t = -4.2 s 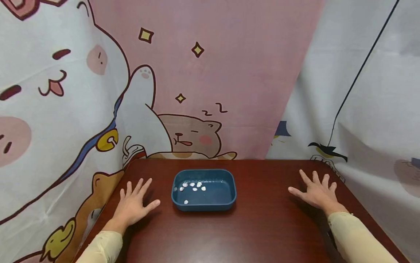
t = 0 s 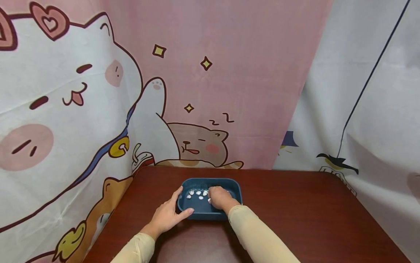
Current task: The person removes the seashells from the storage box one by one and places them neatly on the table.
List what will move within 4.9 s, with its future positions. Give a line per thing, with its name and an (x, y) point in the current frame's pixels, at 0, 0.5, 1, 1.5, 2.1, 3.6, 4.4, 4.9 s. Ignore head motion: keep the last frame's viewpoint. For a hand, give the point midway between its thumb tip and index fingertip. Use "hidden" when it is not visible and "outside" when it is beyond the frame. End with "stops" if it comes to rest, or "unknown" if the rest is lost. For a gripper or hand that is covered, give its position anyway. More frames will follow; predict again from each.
small white seashell: (209, 200) hidden hidden hidden (213, 202) (248, 197) stops
right hand: (214, 202) (215, 203) (215, 206) (217, 207) (216, 202) (252, 198) (251, 197) (233, 171)

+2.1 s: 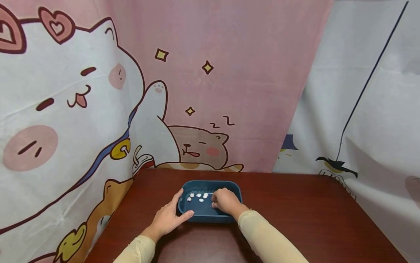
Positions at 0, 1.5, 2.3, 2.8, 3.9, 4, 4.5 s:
small white seashell: (213, 204) (248, 199) stops
right hand: (216, 205) (252, 201) (251, 199) (233, 173) (209, 200) (209, 200) (214, 204)

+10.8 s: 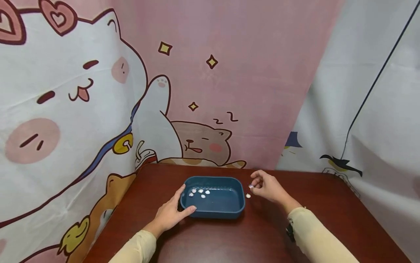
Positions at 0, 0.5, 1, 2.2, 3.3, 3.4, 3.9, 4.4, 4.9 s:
small white seashell: (251, 186) (258, 197) (254, 196) stops
small white seashell: (207, 192) (207, 192) (207, 192) (207, 192) hidden hidden (219, 199) stops
right hand: (255, 187) (262, 196) (259, 195) (252, 176) (219, 200) (221, 201) (221, 202) (220, 202) (219, 198)

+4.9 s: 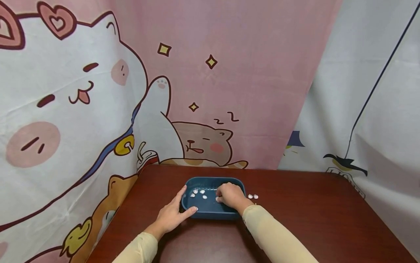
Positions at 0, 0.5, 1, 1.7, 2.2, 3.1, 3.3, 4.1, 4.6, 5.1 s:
small white seashell: (217, 199) (216, 199) (216, 201) (243, 187) (266, 198) (261, 197) stops
right hand: (220, 198) (219, 199) (220, 204) (247, 188) (269, 200) (265, 199) (265, 198) (240, 176) (206, 198) (207, 200)

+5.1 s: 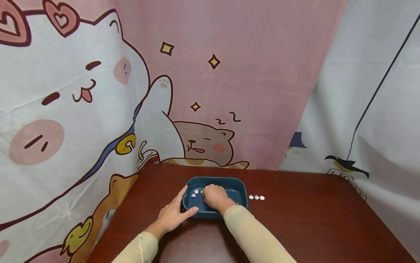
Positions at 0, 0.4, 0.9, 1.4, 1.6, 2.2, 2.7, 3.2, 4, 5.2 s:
small white seashell: hidden hidden hidden (213, 202) (215, 201) (213, 202) (214, 203) (238, 198) (275, 190) (268, 197)
right hand: (208, 200) (212, 206) (216, 200) (217, 202) (217, 202) (217, 205) (217, 205) (219, 204) (279, 190) (271, 200)

